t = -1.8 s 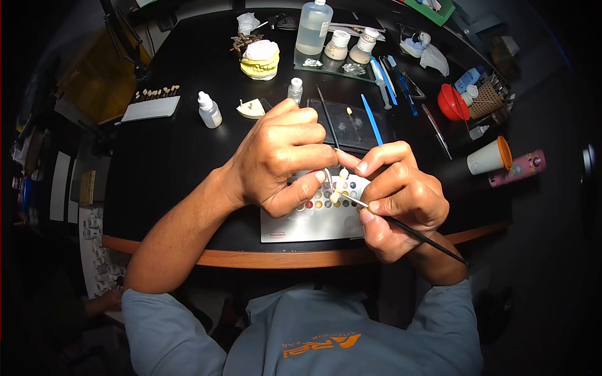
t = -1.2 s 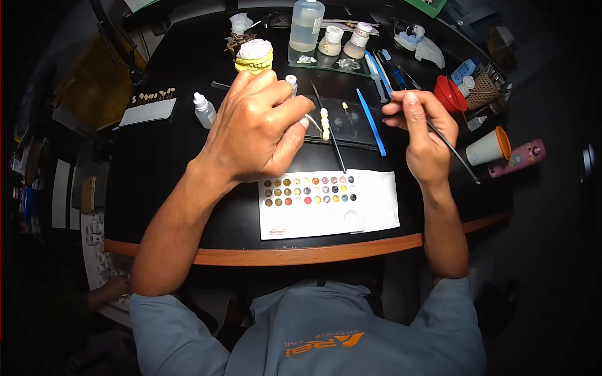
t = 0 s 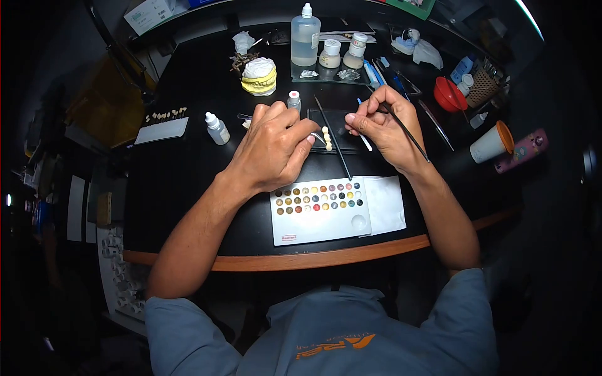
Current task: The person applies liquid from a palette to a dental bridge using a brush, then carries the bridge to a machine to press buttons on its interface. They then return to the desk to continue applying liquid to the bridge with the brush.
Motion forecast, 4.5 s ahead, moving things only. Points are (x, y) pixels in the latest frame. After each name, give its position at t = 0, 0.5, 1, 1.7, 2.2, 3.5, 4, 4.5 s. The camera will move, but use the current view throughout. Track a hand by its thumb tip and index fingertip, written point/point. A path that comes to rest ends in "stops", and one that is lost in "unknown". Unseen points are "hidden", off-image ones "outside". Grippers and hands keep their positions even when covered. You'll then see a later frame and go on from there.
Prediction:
ivory dental bridge: (327, 138) (320, 135) (319, 148) (319, 149) (322, 156) (327, 183) stops
metal tweezers: (315, 135) (308, 131) (310, 143) (309, 144) (312, 150) (318, 173) stops
thin black paintbrush: (398, 122) (382, 138) (376, 143) (374, 139) (416, 144) (391, 206) (387, 210) (389, 215)
tooth shade sample tab: (362, 138) (343, 129) (341, 130) (343, 127) (344, 132) stops
left hand: (307, 141)/(311, 131) (302, 138)/(304, 129) (299, 149)/(304, 139) (296, 150)/(304, 140) (298, 158)/(310, 145) (305, 187)/(325, 163) (305, 187)/(332, 160) (305, 184)/(326, 160)
right hand: (351, 116)/(362, 110) (339, 126)/(345, 123) (333, 128)/(338, 126) (341, 123)/(346, 123) (370, 99)/(357, 91) (356, 189)/(367, 189) (355, 192)/(366, 194) (355, 193)/(366, 196)

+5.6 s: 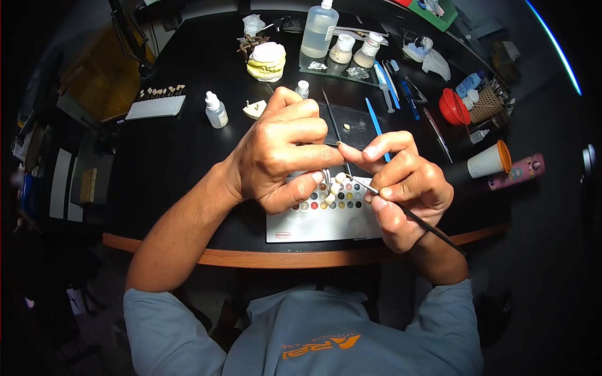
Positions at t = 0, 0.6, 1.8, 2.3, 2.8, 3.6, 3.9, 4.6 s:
ivory dental bridge: (335, 188) (335, 192) (336, 188) (318, 130) (320, 130) (336, 165) stops
metal tweezers: (326, 175) (327, 177) (326, 175) (303, 121) (306, 122) (324, 157) stops
thin black paintbrush: (408, 213) (408, 212) (410, 215) (349, 186) (336, 189) (399, 209) (399, 211) (398, 214)
left hand: (309, 187)/(330, 161) (312, 187)/(324, 164) (312, 182)/(332, 156) (290, 135)/(311, 108) (290, 137)/(311, 110) (314, 166)/(329, 147) (312, 168)/(326, 153) (314, 169)/(328, 153)
right hand: (373, 196)/(387, 198) (372, 196)/(384, 197) (378, 199)/(389, 198) (313, 193)/(307, 184) (302, 196)/(294, 188) (361, 192)/(369, 192) stops

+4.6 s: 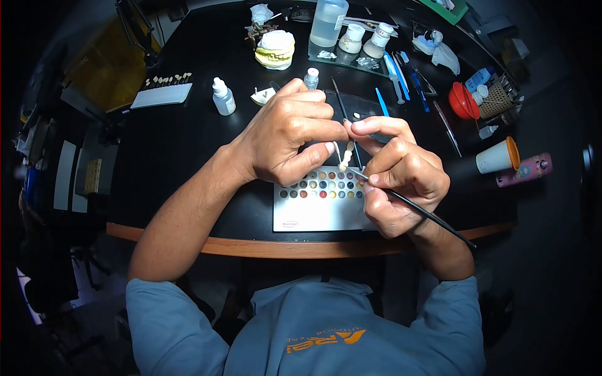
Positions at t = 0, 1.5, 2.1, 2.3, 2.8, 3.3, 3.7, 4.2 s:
ivory dental bridge: (347, 155) (347, 167) (348, 167) (348, 168) (348, 170) (347, 172) (347, 172) (356, 165)
metal tweezers: (336, 148) (336, 158) (337, 157) (337, 158) (337, 159) (335, 161) (335, 161) (344, 155)
thin black paintbrush: (410, 204) (412, 209) (414, 206) (415, 203) (417, 202) (419, 199) (419, 201) (412, 223)
left hand: (324, 156)/(338, 140) (318, 159)/(329, 145) (318, 159)/(323, 148) (318, 161)/(317, 149) (319, 162)/(328, 146) (315, 166)/(331, 146) (317, 167)/(335, 146) (329, 167)/(344, 141)
right hand: (371, 182)/(378, 184) (373, 190)/(382, 191) (376, 187)/(386, 188) (375, 184)/(385, 184) (377, 185)/(388, 184) (376, 182)/(389, 184) (375, 184)/(386, 185) (373, 202)/(386, 205)

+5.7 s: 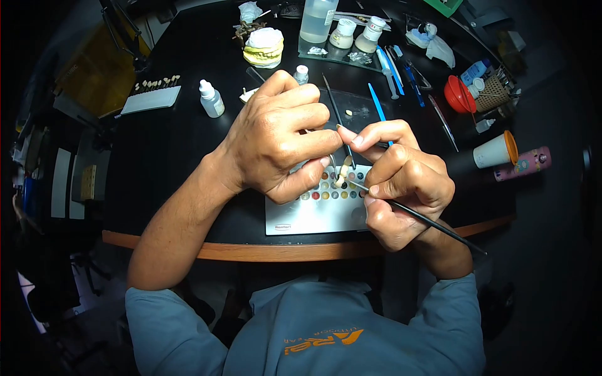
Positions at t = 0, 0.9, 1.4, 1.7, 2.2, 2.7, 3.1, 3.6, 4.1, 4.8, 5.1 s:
thin black paintbrush: (414, 213) (411, 217) (410, 220) (410, 223) (410, 223) (412, 220) (412, 221) (410, 225) (409, 225) (412, 221) (412, 219)
left hand: (313, 164)/(313, 150) (323, 168)/(335, 141) stops
right hand: (376, 196)/(384, 195) (371, 198)/(382, 197) (368, 200)/(379, 199) (367, 203)/(376, 202) (366, 202)/(376, 200) (368, 199)/(381, 199) (366, 200)/(380, 199) (363, 205)/(376, 203) (365, 203)/(379, 203) (370, 200)/(382, 200) (371, 199)/(382, 198)

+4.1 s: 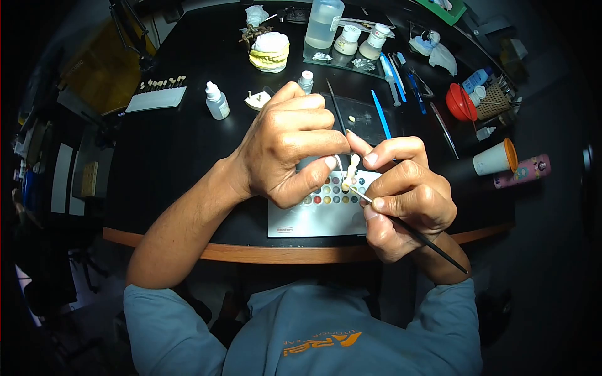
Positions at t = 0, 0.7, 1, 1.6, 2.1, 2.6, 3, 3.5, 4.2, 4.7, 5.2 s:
left hand: (326, 174)/(339, 146) (326, 174)/(341, 145) (323, 175)/(339, 146) (325, 172)/(337, 152) (326, 171)/(336, 154) (328, 174)/(338, 148) (322, 176)/(314, 157) (326, 176)/(333, 147) (322, 177)/(333, 147) (326, 176)/(332, 148) (329, 177)/(339, 151)

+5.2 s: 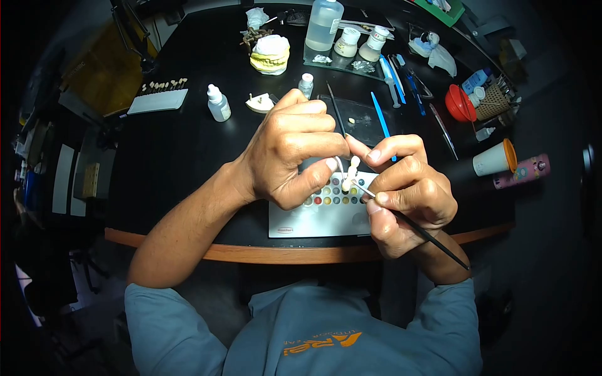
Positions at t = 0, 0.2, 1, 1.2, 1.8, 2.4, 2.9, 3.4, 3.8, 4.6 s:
ivory dental bridge: (351, 173) (352, 173) (346, 89) (280, 129) (257, 185) (318, 152) (357, 140) (366, 168) (368, 178) (204, 154)
metal tweezers: (339, 163) (340, 163) (330, 96) (268, 141) (245, 198) (308, 156) (346, 139) (359, 165) (360, 174) (197, 174)
thin black paintbrush: (412, 224) (413, 224) (446, 146) (427, 146) (415, 183) (428, 168) (432, 180) (434, 225) (439, 225) (405, 154)
left hand: (329, 178)/(338, 153) (330, 175)/(342, 155) (316, 101)/(319, 94) (260, 154)/(259, 145) (246, 207)/(243, 189) (307, 161)/(313, 142) (337, 139)/(352, 127) (352, 170)/(366, 157) (351, 182)/(372, 163) (189, 191)/(193, 167)
right hand: (370, 202)/(384, 203) (370, 204)/(385, 205) (417, 123)/(418, 120) (418, 137)/(418, 132) (400, 154)/(404, 147) (411, 138)/(410, 128) (409, 148)/(417, 148) (409, 206)/(422, 209) (411, 206)/(422, 205) (401, 173)/(397, 168)

